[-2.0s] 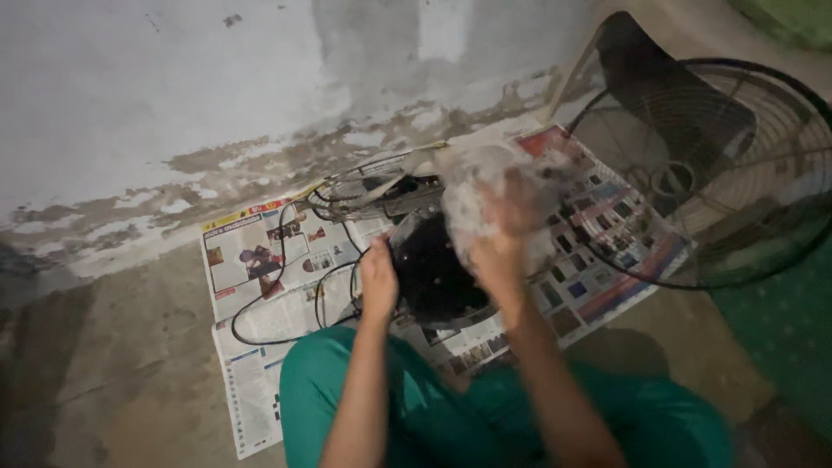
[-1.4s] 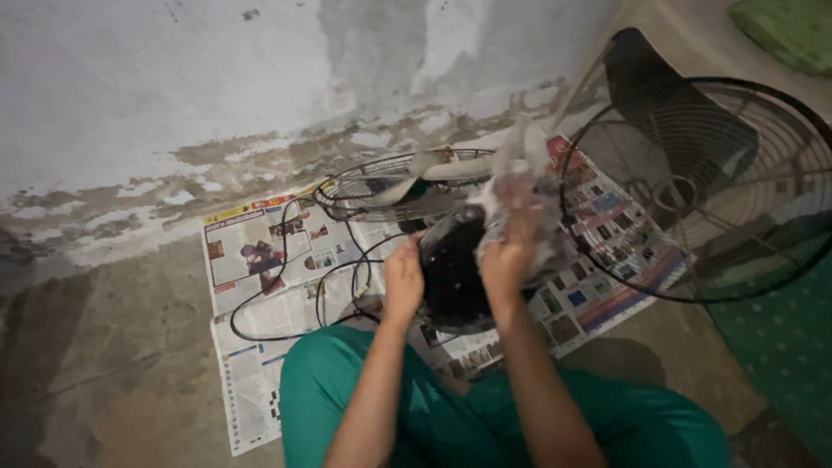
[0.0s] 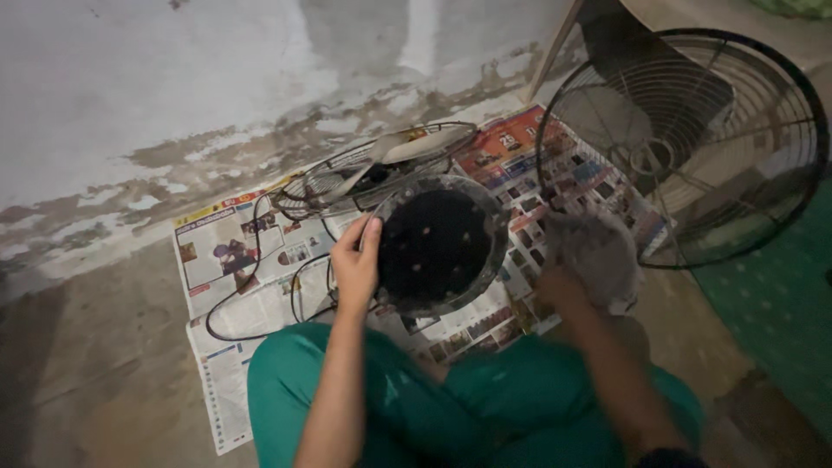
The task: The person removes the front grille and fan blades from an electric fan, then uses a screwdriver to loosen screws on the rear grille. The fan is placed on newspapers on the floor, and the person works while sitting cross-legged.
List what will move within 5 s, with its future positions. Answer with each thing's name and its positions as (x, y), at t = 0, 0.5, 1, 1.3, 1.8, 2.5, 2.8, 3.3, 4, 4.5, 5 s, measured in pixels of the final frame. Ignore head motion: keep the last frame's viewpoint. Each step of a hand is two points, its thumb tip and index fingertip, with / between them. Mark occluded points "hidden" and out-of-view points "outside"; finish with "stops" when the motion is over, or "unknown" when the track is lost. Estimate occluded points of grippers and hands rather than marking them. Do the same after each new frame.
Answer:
electric fan with round black base: (421, 211) (418, 210) (410, 214) (410, 209) (407, 211) stops
yellow-handled screwdriver: hidden hidden (484, 277) (452, 260) (453, 259) (447, 255) (435, 249) (432, 252) (429, 249) (429, 251) (438, 249)
left hand: (375, 224)/(371, 217) (381, 228)/(374, 219) (385, 242)/(381, 218) (378, 233)/(379, 215) stops
right hand: (533, 276)/(541, 260) (521, 299)/(523, 297) (489, 291)/(490, 265) (465, 284)/(456, 257) (467, 277)/(450, 258) (469, 263)/(442, 249) (465, 263)/(442, 247) (435, 268)/(436, 251) (447, 272)/(433, 247) (445, 264)/(424, 252) (439, 258)/(441, 241)

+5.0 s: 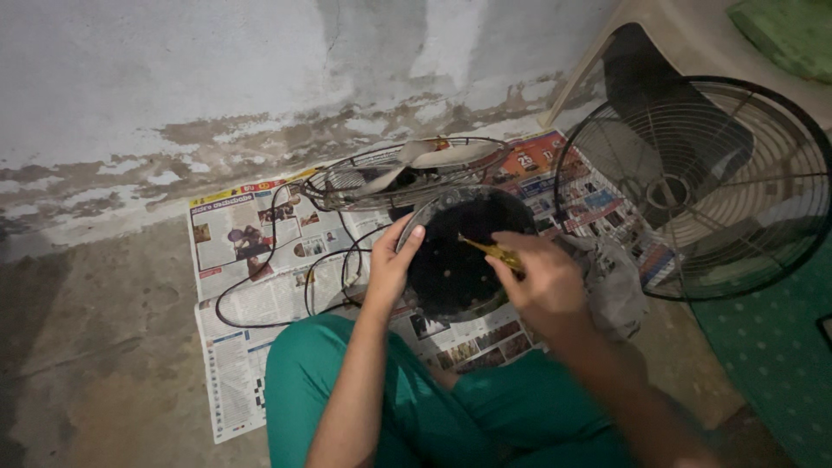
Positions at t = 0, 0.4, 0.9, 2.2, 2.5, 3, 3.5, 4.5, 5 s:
yellow-handled screwdriver: (495, 252) (496, 261) (499, 257) (493, 266) (496, 266) (500, 265) (498, 262) (513, 267) (494, 268)
right hand: (495, 262)/(499, 245) (491, 267)/(492, 256) (486, 257)/(503, 251) (483, 270)/(488, 264) (487, 269)/(496, 267) (489, 267)/(495, 256) (486, 265)/(502, 255) (514, 277)/(519, 267) (503, 283)/(504, 270)

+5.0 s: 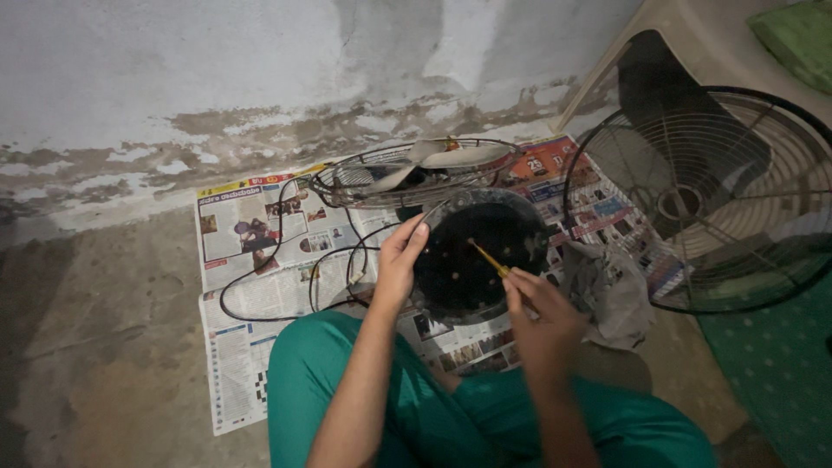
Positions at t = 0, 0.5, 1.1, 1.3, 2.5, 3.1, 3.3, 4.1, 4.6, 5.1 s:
left hand: (424, 228)/(431, 216) (424, 227)/(431, 216) (424, 227)/(431, 215) (424, 227)/(432, 215) (424, 227)/(431, 216) (424, 227)/(428, 216) (426, 227)/(431, 216) (424, 228)/(431, 216) (457, 246)/(448, 226) (470, 251)/(468, 244)
right hand: (511, 287)/(513, 274) (498, 291)/(497, 280) (496, 290)/(495, 277) (494, 290)/(494, 278) (501, 276)/(511, 268) (497, 277)/(507, 263) (501, 278)/(509, 263) stops

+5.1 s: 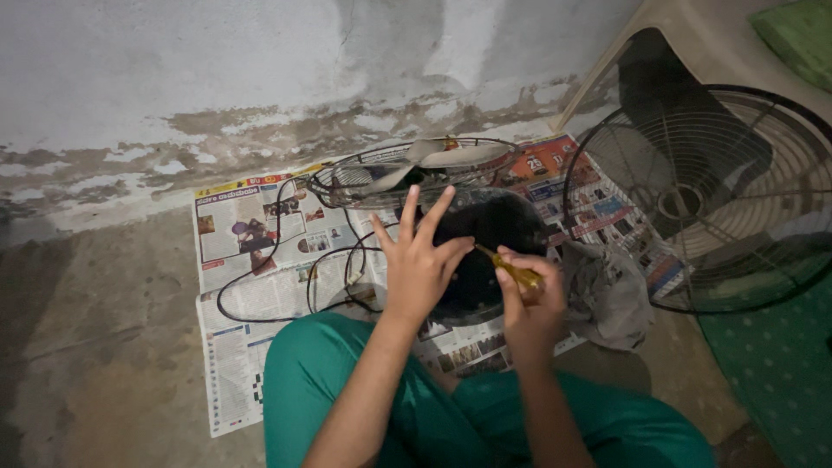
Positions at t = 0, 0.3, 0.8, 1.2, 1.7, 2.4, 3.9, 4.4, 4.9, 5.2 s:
yellow-handled screwdriver: (507, 268) (508, 278) (503, 276) (499, 277) (500, 274) (501, 280) (529, 298) (564, 271) (545, 251) (538, 259)
left hand: (469, 252)/(467, 244) (468, 253)/(471, 245) (467, 251)/(467, 244) (471, 252)/(468, 244) (466, 253)/(468, 242) (467, 256)/(466, 235) (466, 249)/(462, 243) (423, 220)/(419, 205) (417, 220)/(420, 212) (417, 220)/(419, 212)
right hand: (501, 273)/(513, 260) (494, 278)/(501, 273) (486, 275)/(507, 269) (490, 278)/(500, 274) (488, 277)/(507, 270) (494, 285)/(498, 279) (523, 302)/(540, 296) (560, 276)/(579, 269) (541, 254)/(558, 252) (530, 259)/(547, 255)

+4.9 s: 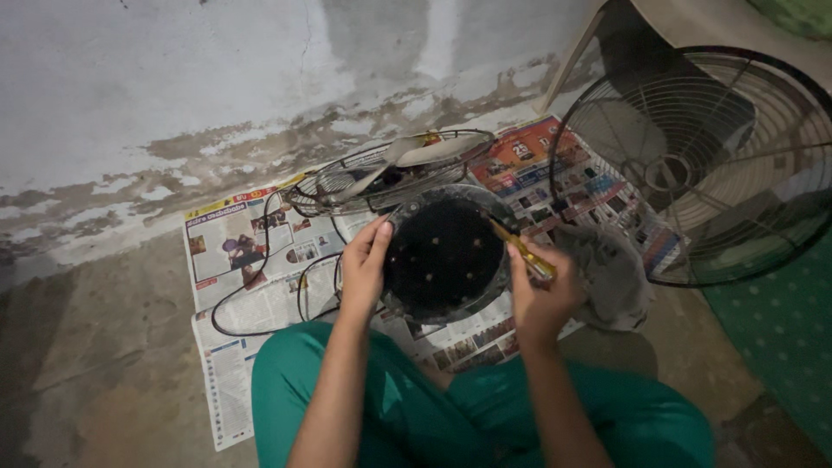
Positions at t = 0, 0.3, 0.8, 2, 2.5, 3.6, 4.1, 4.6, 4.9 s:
right hand: (515, 249)/(531, 246) (502, 256)/(517, 251) (505, 252)/(508, 237) (512, 242)/(524, 230) (512, 256)/(516, 243) (532, 268)/(535, 253) (522, 261)/(528, 250) (514, 257)/(515, 247) (518, 250)/(520, 236)

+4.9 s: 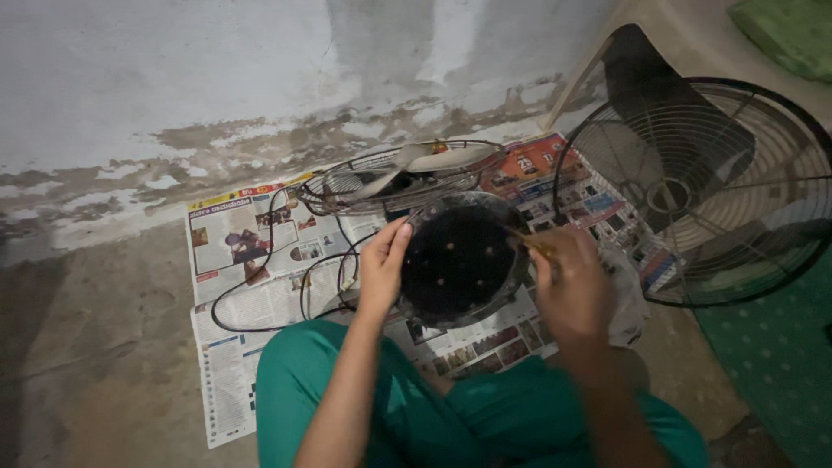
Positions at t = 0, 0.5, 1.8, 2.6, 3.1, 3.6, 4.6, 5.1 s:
electric fan with round black base: (442, 220) (442, 218) (445, 219) (440, 218) (428, 219) (392, 221) (404, 219) (403, 218)
yellow-handled screwdriver: (534, 246) (542, 243) (544, 249) (542, 242) (557, 230) (565, 233) (558, 236) (554, 234)
left hand: (406, 229)/(410, 221) (406, 229)/(408, 220) (406, 229)/(411, 220) (406, 228)/(409, 219) (416, 233)/(419, 220) (419, 235)/(420, 216) stops
right hand: (537, 256)/(538, 242) (527, 246)/(542, 241) (531, 248)/(547, 245) (533, 252)/(550, 238) (544, 230)/(569, 222) (559, 235)/(582, 226) (565, 228)/(567, 237) (561, 226)/(564, 234)

